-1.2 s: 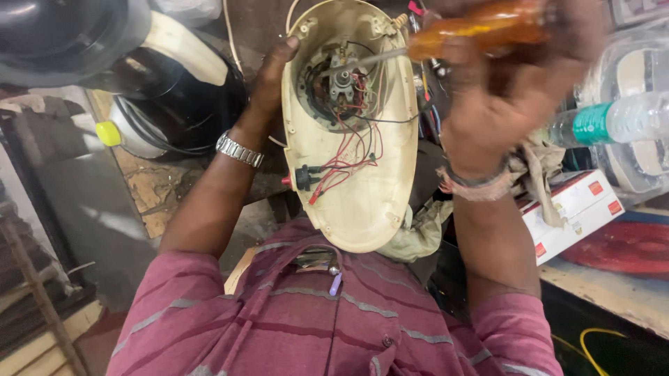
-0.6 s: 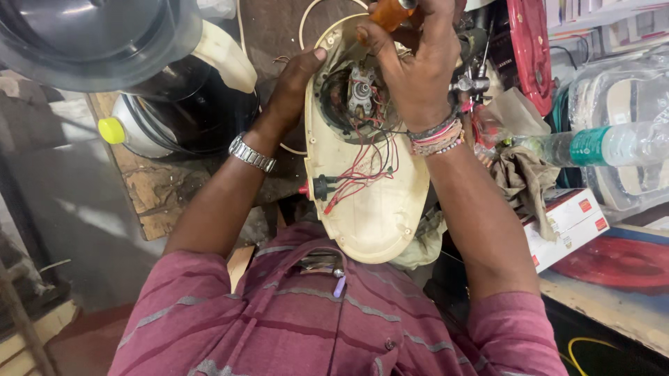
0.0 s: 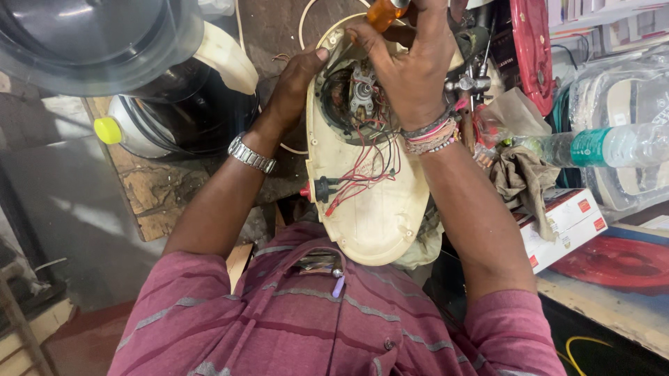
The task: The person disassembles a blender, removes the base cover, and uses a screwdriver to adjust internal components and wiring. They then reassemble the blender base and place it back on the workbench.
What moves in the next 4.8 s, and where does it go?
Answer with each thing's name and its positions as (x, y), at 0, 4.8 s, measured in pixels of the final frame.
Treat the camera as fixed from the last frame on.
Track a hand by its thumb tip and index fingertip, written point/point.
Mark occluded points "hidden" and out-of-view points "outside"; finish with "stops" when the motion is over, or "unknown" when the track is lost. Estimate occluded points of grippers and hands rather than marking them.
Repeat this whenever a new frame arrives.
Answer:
orange-handled screwdriver: (380, 19) (355, 31)
right hand: (355, 25)/outside (356, 31)/(364, 14)

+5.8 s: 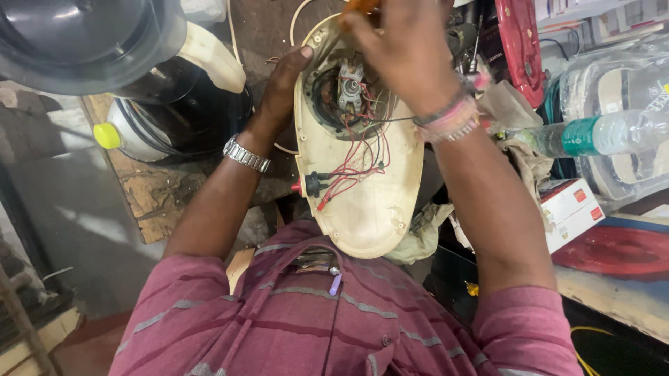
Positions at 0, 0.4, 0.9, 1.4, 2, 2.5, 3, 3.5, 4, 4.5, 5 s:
orange-handled screwdriver: (452, 54) (510, 69) (543, 116) (423, 119) (414, 117) (405, 127) (402, 121) (394, 125) (393, 108) (410, 99) (400, 109)
left hand: (305, 51)/(328, 54) (303, 55)/(324, 59) (305, 60)/(325, 64) (303, 57)/(324, 62) (303, 59)/(326, 61) (303, 59)/(327, 63) (301, 59)/(326, 61) (300, 62)/(318, 69) (298, 54)/(319, 59) stops

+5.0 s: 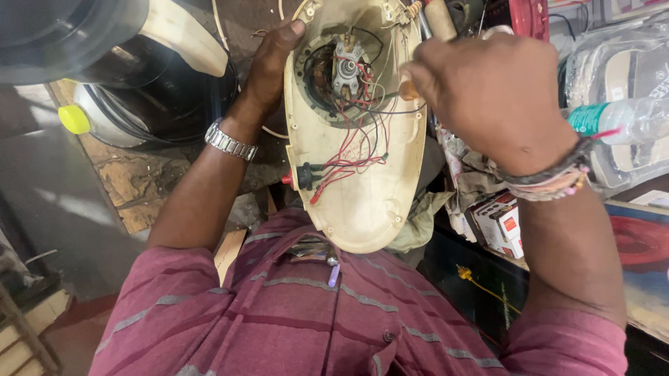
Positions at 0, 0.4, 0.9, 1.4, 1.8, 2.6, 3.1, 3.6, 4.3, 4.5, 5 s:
cream blender base with exposed motor: (354, 119) (355, 120) (357, 126) (361, 128) (365, 129) (362, 132) (362, 132) (367, 129) (363, 145) stops
orange-handled screwdriver: (408, 91) (405, 89) (419, 92) (428, 118) (452, 163) (376, 129) (371, 130) (363, 112) (362, 81) (385, 90) (385, 94)
left hand: (296, 26)/(323, 29) (295, 27)/(323, 24) (301, 41)/(319, 37) (308, 69)/(319, 29) (309, 71)/(320, 31) (305, 70)/(315, 27) (305, 69)/(317, 28) (309, 58)/(320, 40) (305, 41)/(331, 50) (306, 48)/(331, 58) (307, 45)/(335, 49)
right hand: (421, 85)/(438, 62) (417, 89)/(423, 69) (418, 107)/(432, 53) (433, 128)/(482, 92) (454, 170)/(532, 154) (369, 138)/(390, 104) (366, 139)/(381, 110) (356, 141)/(350, 105) (379, 62)/(357, 62) (374, 88)/(357, 103) (353, 107)/(380, 46)

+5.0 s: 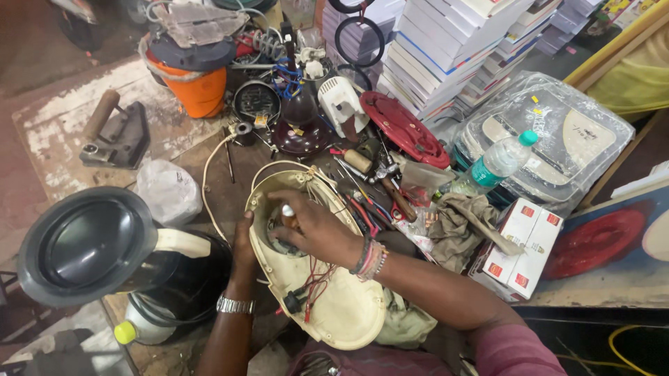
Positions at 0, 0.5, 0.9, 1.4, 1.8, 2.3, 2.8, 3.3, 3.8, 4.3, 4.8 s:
cream blender base with exposed motor: (316, 259) (317, 255) (310, 250) (310, 244) (310, 245) (315, 248) (317, 259) (317, 254) (312, 250) (310, 251) (303, 253)
orange-handled screwdriver: (290, 222) (300, 235) (310, 241) (304, 239) (301, 240) (277, 227) (282, 230) (276, 225) hidden hidden hidden
left hand: (247, 217)/(268, 210) (249, 219)/(264, 209) (254, 233)/(255, 210) (255, 230)/(256, 205) (254, 230)/(255, 205) (257, 220)/(260, 211) (245, 219)/(260, 213) (250, 216)/(265, 213) (245, 212)/(259, 208) (256, 214)/(259, 194) (261, 196)/(264, 179)
right hand: (275, 240)/(271, 201) (295, 246)/(290, 209) (311, 249)/(316, 221) (305, 250)/(306, 224) (301, 252)/(298, 229) (265, 233)/(260, 229) (265, 227)/(272, 241) (267, 214)/(262, 221) (262, 233)/(269, 214) (260, 236)/(246, 224) (262, 240)/(254, 219)

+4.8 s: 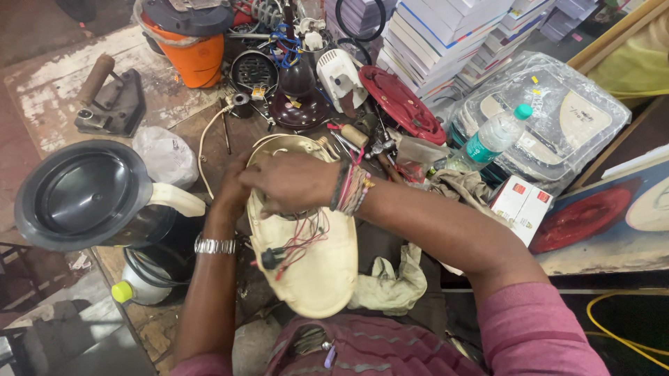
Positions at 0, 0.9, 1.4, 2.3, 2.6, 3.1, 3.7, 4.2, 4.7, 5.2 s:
cream blender base with exposed motor: (302, 226) (295, 222) (295, 221) (294, 224) (294, 225) (294, 212) (286, 204) (291, 211) stops
orange-handled screwdriver: hidden hidden hidden hidden (267, 178) (323, 128) (333, 127) (327, 131) (325, 132) (321, 142)
left hand: (260, 167)/(263, 150) (277, 158)/(283, 144) (277, 158)/(272, 145) (274, 158)/(267, 151) (273, 162)/(265, 152) (279, 141)/(272, 140) (271, 135)/(270, 134) (271, 144)/(271, 141) stops
right hand: (258, 207)/(250, 186) (265, 181)/(264, 170) (273, 187)/(259, 171) (266, 186)/(257, 164) (275, 183)/(255, 152) (322, 131)/(336, 95) (337, 128)/(341, 97) (328, 134)/(327, 102) (325, 136)/(320, 104) (324, 145)/(310, 121)

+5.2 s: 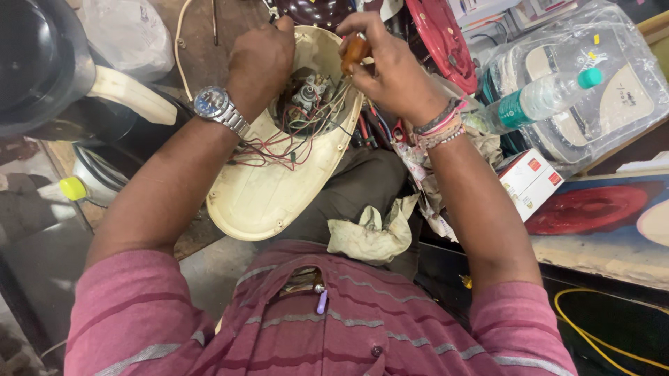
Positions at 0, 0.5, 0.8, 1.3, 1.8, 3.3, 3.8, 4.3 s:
cream blender base with exposed motor: (286, 136) (286, 137) (283, 145) stops
orange-handled screwdriver: (350, 61) (362, 53) (354, 55) (359, 50) hidden hidden hidden hidden
left hand: (278, 44)/(278, 37) (281, 38)/(283, 36) (285, 42)/(286, 36) (283, 41)/(288, 26) (285, 45)/(287, 35) (284, 40)/(283, 41) stops
right hand: (352, 66)/(345, 26) (367, 3)/(350, 2) (362, 18)/(344, 24) (361, 8)/(345, 12) (334, 44)/(352, 32) (343, 42)/(348, 25) (335, 47)/(338, 26) (328, 56)/(335, 30)

